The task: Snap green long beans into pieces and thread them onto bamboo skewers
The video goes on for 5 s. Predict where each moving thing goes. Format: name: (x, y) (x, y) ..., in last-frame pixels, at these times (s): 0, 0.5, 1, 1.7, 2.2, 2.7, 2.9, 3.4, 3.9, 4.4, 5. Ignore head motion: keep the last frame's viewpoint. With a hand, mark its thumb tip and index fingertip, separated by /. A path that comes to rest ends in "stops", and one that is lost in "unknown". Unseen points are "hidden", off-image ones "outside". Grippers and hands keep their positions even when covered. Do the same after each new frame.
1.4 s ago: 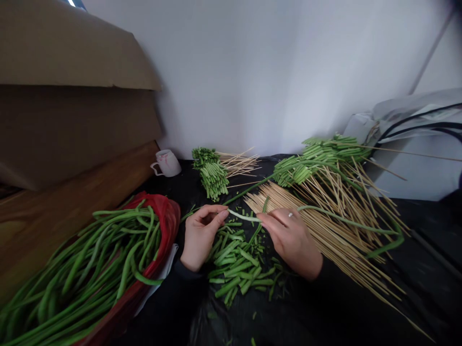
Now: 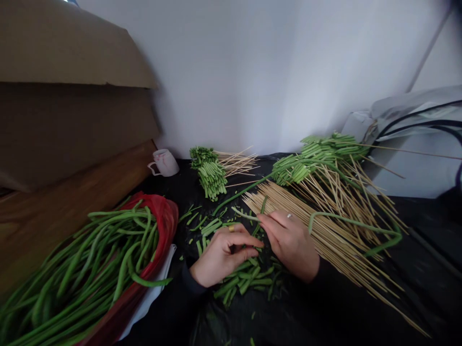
pale green long bean: (318, 214) (310, 210) (312, 212) (315, 220) (315, 218) (316, 217) (317, 217) (313, 217) (317, 212) (321, 206) (321, 224)
handful of snapped bean pieces: hidden hidden hidden hidden (225, 220) hidden hidden hidden (225, 227) (226, 230) (227, 234)
left hand: (259, 253)/(261, 255) (241, 230)/(244, 225) (247, 235)/(251, 233) (246, 228)/(246, 235) (222, 213)/(222, 211) (231, 212)/(237, 218) (235, 217)/(233, 227) (251, 235)/(246, 240) (242, 227)/(241, 226) (241, 230)/(244, 220) (244, 232)/(245, 230)
right hand: (264, 225)/(257, 218) (260, 231)/(252, 223) (259, 234)/(248, 231) (257, 239)/(246, 219) (257, 232)/(249, 228) (257, 232)/(248, 225) (257, 232)/(249, 224) (253, 237)/(247, 237) (255, 232)/(249, 226) (258, 229)/(253, 223) (258, 232)/(249, 219)

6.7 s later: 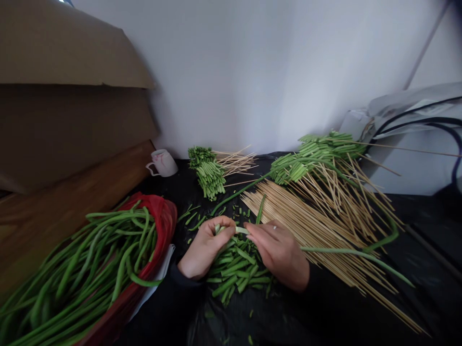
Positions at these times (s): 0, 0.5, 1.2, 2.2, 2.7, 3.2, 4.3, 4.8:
pale green long bean: (325, 250) (331, 252) (323, 237) (316, 242) (317, 246) (316, 245) (244, 228) (318, 256)
handful of snapped bean pieces: (219, 229) (225, 235) (215, 226) (224, 234) (218, 228) (215, 232) (218, 228) (231, 247)
left hand: (239, 228)/(236, 234) (247, 235)/(244, 242) (235, 223)/(234, 224) (246, 234)/(245, 235) (240, 225)/(237, 227) (226, 215)/(230, 221) (226, 222)/(225, 222) (247, 240)/(246, 236)
right hand: (252, 235)/(243, 227) (253, 238)/(246, 233) (258, 226)/(256, 225) (256, 234)/(248, 224) (253, 235)/(245, 222) (255, 233)/(246, 220) (251, 235)/(249, 236) (256, 230)/(252, 227)

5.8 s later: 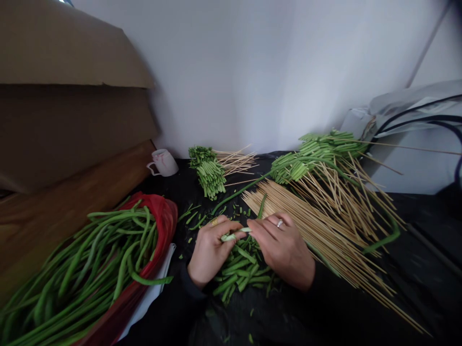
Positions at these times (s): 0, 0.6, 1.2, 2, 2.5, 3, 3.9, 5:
pale green long bean: (313, 250) (313, 261) (312, 260) (245, 230) stops
handful of snapped bean pieces: (227, 237) (214, 225) (223, 229) (228, 235) (223, 229) (213, 225) (220, 231) (215, 226)
left hand: (244, 233)/(245, 231) (234, 219)/(236, 221) (245, 229)/(240, 232) (240, 233)/(245, 230) (244, 230)/(239, 230) (215, 207)/(217, 210) (240, 228)/(238, 221) (224, 212)/(224, 214)
right hand: (255, 233)/(247, 224) (250, 236)/(245, 225) (251, 235)/(244, 218) (254, 235)/(247, 225) (254, 233)/(248, 230) (252, 235)/(247, 233) (256, 231)/(250, 229) (252, 232)/(250, 235)

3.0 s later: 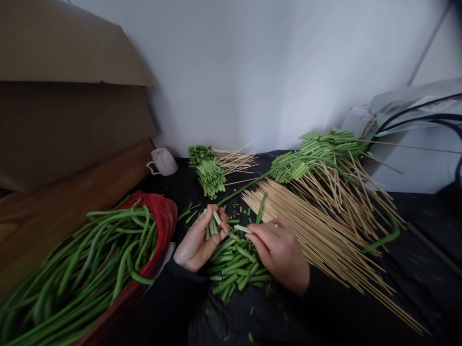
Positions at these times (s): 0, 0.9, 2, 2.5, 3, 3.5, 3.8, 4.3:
handful of snapped bean pieces: (213, 224) (220, 230) (215, 226) (213, 223) (228, 237) (222, 229) (215, 223) (218, 225)
left hand: (215, 206)/(216, 209) (240, 227)/(238, 221) (224, 211)/(224, 213) (237, 221)/(232, 223) (244, 234)/(245, 223) (243, 230)/(240, 230) (232, 218)/(231, 221) (240, 224)/(237, 225)

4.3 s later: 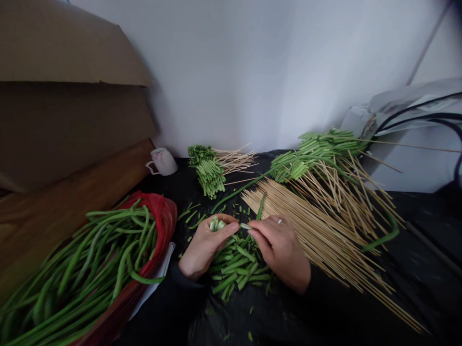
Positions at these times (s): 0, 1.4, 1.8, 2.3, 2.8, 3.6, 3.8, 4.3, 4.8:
pale green long bean: (245, 227) (245, 221) (245, 229) (245, 227) (244, 231) (247, 224) (249, 228) (249, 235) (248, 233)
handful of snapped bean pieces: (217, 225) (205, 221) (230, 242) (217, 227) (216, 226) (212, 224) (225, 240) (234, 251) (226, 246)
left hand: (240, 224)/(237, 224) (227, 214)/(226, 210) (243, 236)/(248, 227) (237, 222)/(236, 226) (239, 222)/(235, 225) (236, 221)/(232, 223) (242, 233)/(242, 225) (246, 240)/(249, 236) (247, 240)/(248, 236)
right hand: (253, 231)/(247, 230) (257, 225)/(253, 224) (253, 233)/(247, 228) (252, 231)/(248, 236) (249, 234)/(245, 232) (258, 227)/(255, 231) (258, 229)/(256, 234) (256, 237)/(250, 240) (252, 233)/(247, 242)

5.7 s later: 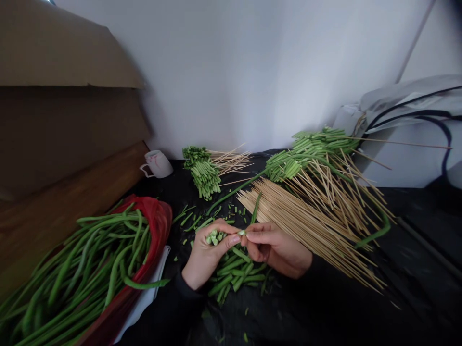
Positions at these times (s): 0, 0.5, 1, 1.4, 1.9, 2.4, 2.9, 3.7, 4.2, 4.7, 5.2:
handful of snapped bean pieces: (214, 237) (209, 229) (198, 227) (215, 242) (218, 228) hidden hidden hidden hidden hidden hidden
green long bean: (149, 285) (149, 285) (149, 285) (203, 228) (216, 194) (249, 188) (272, 189) (301, 204) (293, 197) (263, 193) (255, 194)
left hand: (241, 237)/(240, 236) (213, 214)/(216, 218) (204, 212)/(208, 207) (238, 248)/(243, 247) (228, 229)/(227, 213) (237, 233)/(239, 225) (241, 240)/(242, 236) (230, 228)/(232, 225) (223, 230)/(232, 240) (258, 276)/(262, 290) (231, 230)/(236, 237)
right hand: (245, 234)/(244, 244) (251, 229)/(250, 239) (256, 230)/(248, 227) (267, 210)/(265, 210) (290, 189)/(288, 189) (277, 195)/(279, 201) (275, 197)/(278, 201) (264, 209)/(268, 216) (259, 209)/(263, 223) (251, 224)/(257, 246) (247, 233)/(256, 248)

